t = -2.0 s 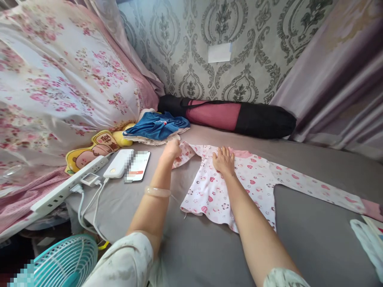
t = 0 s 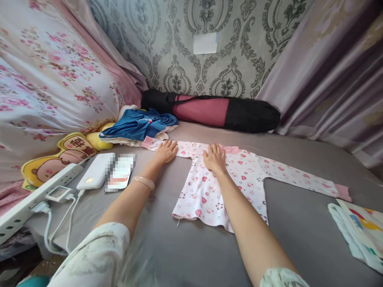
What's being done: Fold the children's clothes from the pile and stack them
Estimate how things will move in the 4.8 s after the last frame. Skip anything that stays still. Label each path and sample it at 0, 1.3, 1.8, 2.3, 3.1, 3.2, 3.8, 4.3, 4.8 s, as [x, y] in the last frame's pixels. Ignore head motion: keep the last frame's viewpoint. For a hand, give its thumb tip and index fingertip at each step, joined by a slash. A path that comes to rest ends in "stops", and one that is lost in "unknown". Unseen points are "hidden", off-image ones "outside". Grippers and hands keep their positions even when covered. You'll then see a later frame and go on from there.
left hand: [177, 148]/[176, 142] [182, 190]/[177, 194] [190, 199]/[181, 200] [185, 197]/[185, 182] unknown
right hand: [205, 151]/[210, 145] [264, 220]/[273, 235] [264, 226]/[267, 231] [270, 228]/[260, 216] [260, 188]/[261, 191] [259, 188]/[261, 190] [268, 193]/[264, 186] [236, 183]/[243, 173] unknown

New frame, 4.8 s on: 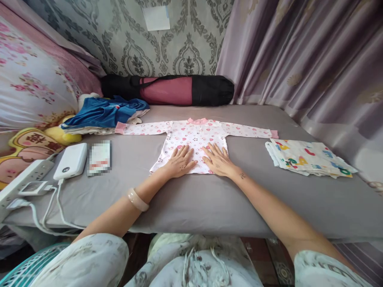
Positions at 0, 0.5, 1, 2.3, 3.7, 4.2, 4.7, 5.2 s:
white and pink patterned child's long-sleeve shirt: [195, 145] [195, 146] [196, 146] [197, 149] [197, 151] [194, 154] [197, 151] [196, 150]
left hand: [196, 162]/[194, 150] [195, 169]/[193, 157] [192, 141]/[188, 133] [192, 127]/[190, 124] [200, 130]/[199, 124] unknown

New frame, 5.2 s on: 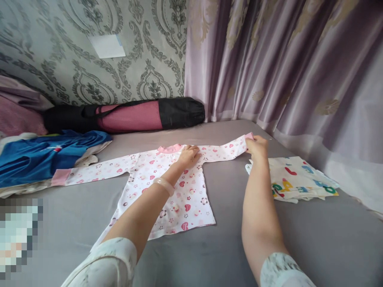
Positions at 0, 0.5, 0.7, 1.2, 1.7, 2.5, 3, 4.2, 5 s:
left hand: [200, 154]/[201, 152] [205, 158]/[201, 148] [206, 159]/[202, 148] [182, 149]/[180, 146] [155, 147]/[161, 153] [148, 149]/[147, 152] [142, 155]/[142, 148] [162, 159]/[155, 152] [163, 159]/[158, 153]
right hand: [246, 139]/[245, 138] [248, 126]/[251, 124] [238, 122]/[241, 122] [203, 123]/[206, 124] [166, 150]/[160, 152] [199, 140]/[195, 139] [184, 156]/[188, 147] [183, 155]/[191, 146] [169, 155]/[174, 147]

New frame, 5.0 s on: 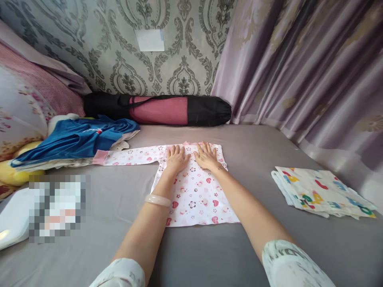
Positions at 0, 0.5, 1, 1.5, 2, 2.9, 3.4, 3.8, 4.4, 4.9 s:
left hand: [189, 155]/[183, 148] [161, 143]/[159, 141] [124, 146]/[119, 148] [108, 159]/[99, 156] [111, 158]/[105, 153] [103, 129]/[96, 123] [133, 121]/[128, 113] [177, 130]/[179, 121] [210, 155]/[210, 146] [168, 150]/[168, 138]
right hand: [195, 151]/[198, 144] [179, 155]/[180, 147] [177, 154]/[179, 147] [165, 157]/[169, 148] [163, 151]/[164, 149] [154, 159]/[163, 147] [162, 151]/[167, 140] [202, 143]/[194, 145] [213, 139]/[203, 145] [207, 148]/[208, 142]

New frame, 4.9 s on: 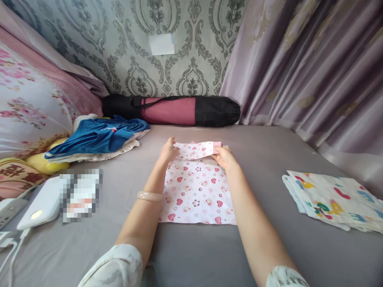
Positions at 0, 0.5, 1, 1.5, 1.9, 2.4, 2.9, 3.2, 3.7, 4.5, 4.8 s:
left hand: [175, 149]/[176, 137] [174, 155]/[177, 145] [193, 151]/[194, 143] [194, 154]/[191, 147] [191, 150]/[187, 143] [190, 151]/[184, 145] [184, 149]/[178, 145] [186, 148]/[180, 142] unknown
right hand: [213, 149]/[214, 143] [222, 151]/[223, 142] [203, 152]/[201, 142] [197, 156]/[194, 149] [201, 153]/[202, 145] [203, 153]/[206, 147] [212, 152]/[217, 146] [211, 150]/[216, 145] [205, 149]/[209, 143] [188, 150]/[190, 143] [179, 150]/[182, 143]

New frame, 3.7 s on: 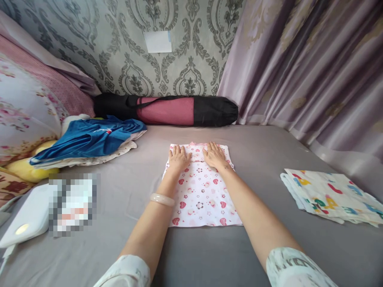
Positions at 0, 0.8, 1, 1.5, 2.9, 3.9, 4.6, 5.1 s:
right hand: [205, 150]/[209, 143] [188, 151]/[190, 144] [180, 151]/[181, 144] [171, 152]/[171, 144] [206, 148]/[210, 141] [205, 168]/[203, 158] [222, 190]/[219, 174] [221, 215]/[213, 194]

